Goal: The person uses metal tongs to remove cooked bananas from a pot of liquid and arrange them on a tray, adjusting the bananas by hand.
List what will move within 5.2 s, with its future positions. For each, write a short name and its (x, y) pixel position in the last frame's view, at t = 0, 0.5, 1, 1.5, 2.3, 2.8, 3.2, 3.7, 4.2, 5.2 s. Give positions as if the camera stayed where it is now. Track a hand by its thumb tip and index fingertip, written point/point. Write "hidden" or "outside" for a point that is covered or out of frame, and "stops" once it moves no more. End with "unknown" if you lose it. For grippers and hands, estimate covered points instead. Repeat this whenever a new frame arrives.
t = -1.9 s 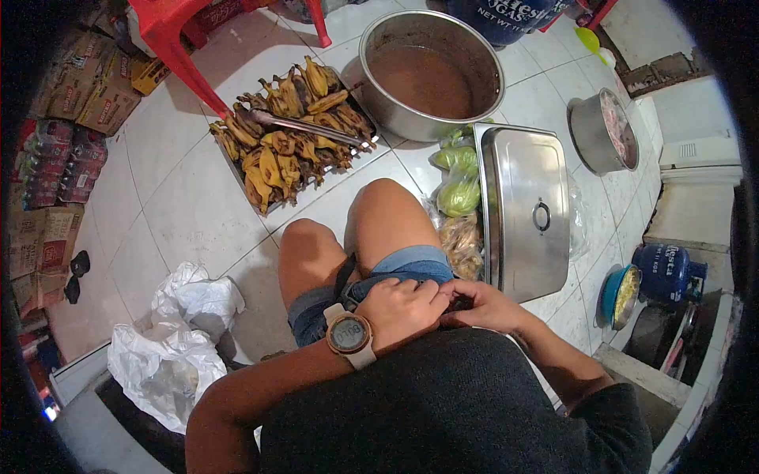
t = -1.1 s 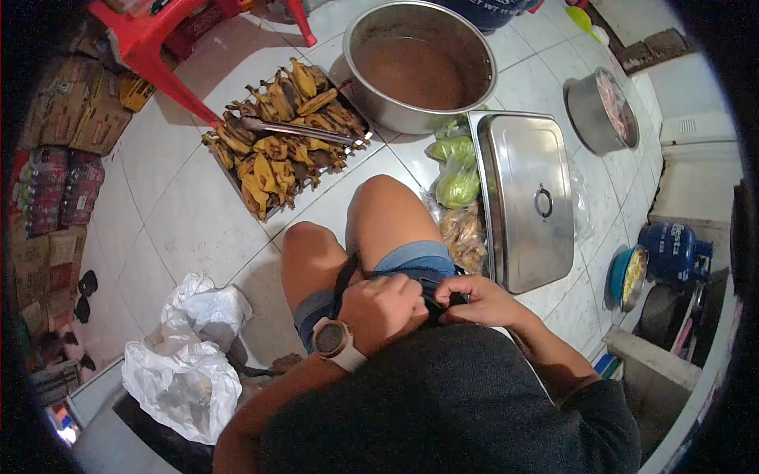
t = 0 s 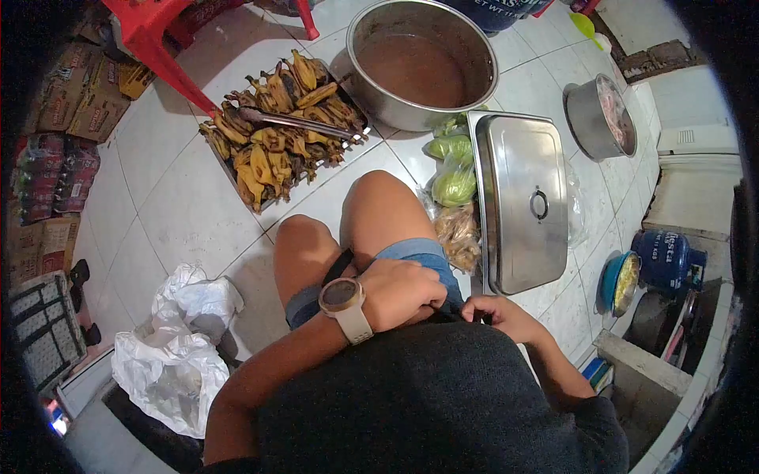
metal tongs: (301, 123) (301, 123) (274, 111) (274, 96) (470, 77) (455, 85) (442, 60) (454, 29) (240, 73) (226, 111)
cooked yellow banana: hidden hidden (419, 113) (419, 113) (416, 119) (413, 116) (415, 59) (423, 12) (245, 85) (233, 157)
left hand: (425, 308)/(429, 301) (273, 267)/(263, 262) (322, 195)/(317, 188) (255, 166)/(253, 164) (244, 229)/(232, 225) (247, 218)/(241, 212) (234, 223)/(229, 220) (236, 231)/(232, 230) (241, 235)/(238, 233) (239, 223)/(237, 222)
right hand: (469, 334)/(467, 322) (448, 249)/(445, 237) (302, 124)/(300, 114) (302, 108)/(301, 96) (475, 77)/(464, 83) (445, 90)/(436, 88) (469, 70)/(464, 57) (476, 44)/(478, 43) (270, 55)/(261, 44) (256, 92)/(262, 85)

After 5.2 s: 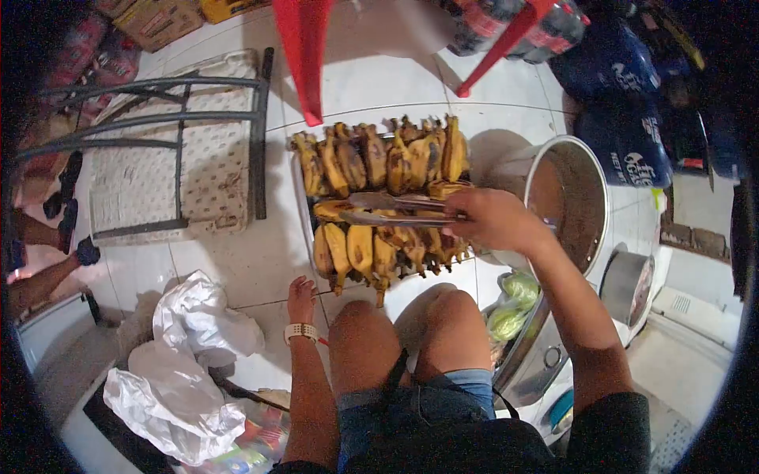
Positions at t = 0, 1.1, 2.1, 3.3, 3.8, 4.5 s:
metal tongs: (397, 211) (552, 216) (549, 232) (586, 224) (545, 238) (474, 235)
plump cooked yellow banana: hidden hidden hidden (550, 189) (475, 177) (407, 197)
left hand: (309, 283)/(304, 276) (319, 287)/(319, 287) (338, 286)/(331, 282) (340, 289)/(336, 286) (333, 302)/(329, 297) (316, 291)/(311, 281)
right hand: (455, 230)/(461, 219) (562, 237)/(555, 218) (543, 229)/(537, 222) (592, 252)/(595, 239) (550, 276)/(548, 257) (475, 256)/(476, 233)

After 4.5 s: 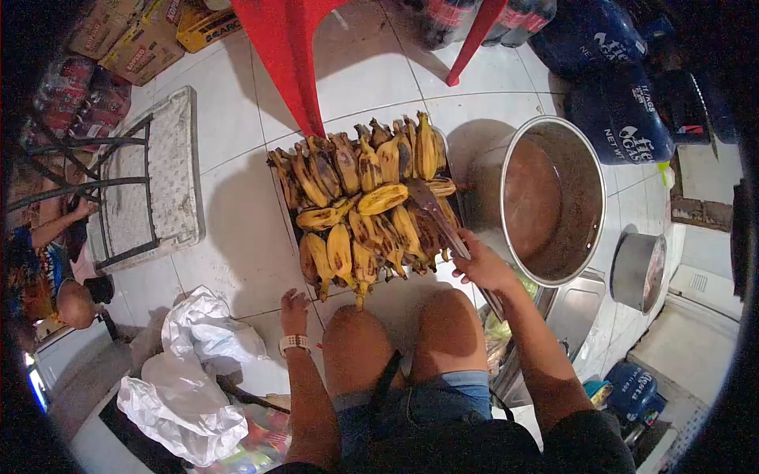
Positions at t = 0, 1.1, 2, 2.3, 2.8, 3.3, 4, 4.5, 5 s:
metal tongs: (451, 237) (563, 236) (551, 204) (564, 210) (574, 231) (527, 242) (364, 278) (535, 241) (550, 243)
cooked banana with brown patch: hidden hidden hidden (538, 156) (555, 158) (475, 136) (327, 201) (334, 208) (334, 208)
left hand: (304, 300)/(298, 290) (370, 278)/(360, 253) (370, 263)/(363, 246) (353, 272)/(344, 256) (337, 279)/(330, 263) (318, 283)/(310, 268) (291, 294)/(285, 280) (300, 284)/(295, 271) (329, 276)/(323, 261)
right hand: (452, 260)/(454, 234) (569, 226)/(562, 222) (557, 185)/(546, 189) (572, 192)/(561, 193) (587, 212)/(572, 210) (549, 240)/(526, 234) (347, 274)/(353, 261) (535, 273)/(531, 242) (553, 235)/(548, 234)

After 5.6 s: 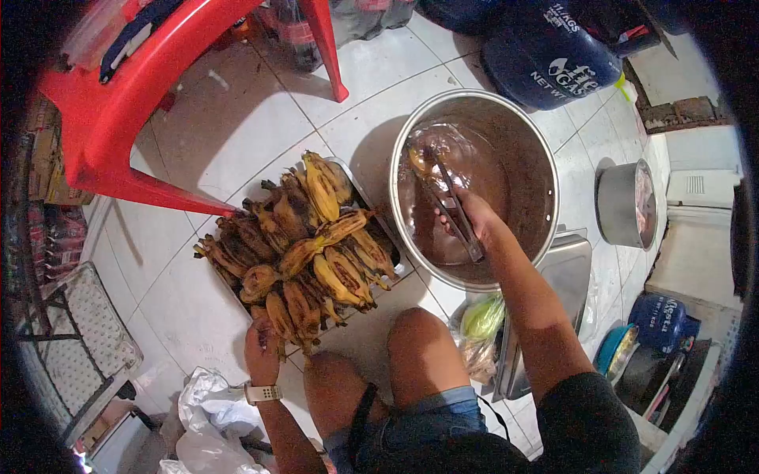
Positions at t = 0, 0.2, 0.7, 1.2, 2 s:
metal tongs: (451, 207) (447, 203) (472, 227) (465, 251) (353, 310)
cooked yellow banana: (419, 160) (421, 159) (436, 155) (419, 167) (304, 236)
left hand: (270, 330)/(262, 319) (272, 330)/(266, 321) (266, 340)/(257, 331) (263, 355)/(255, 345) (262, 347)/(255, 337)
right hand: (453, 185)/(441, 197) (452, 184)/(439, 192) (491, 212)/(467, 226) (488, 242)/(467, 260) (355, 315)/(362, 287)

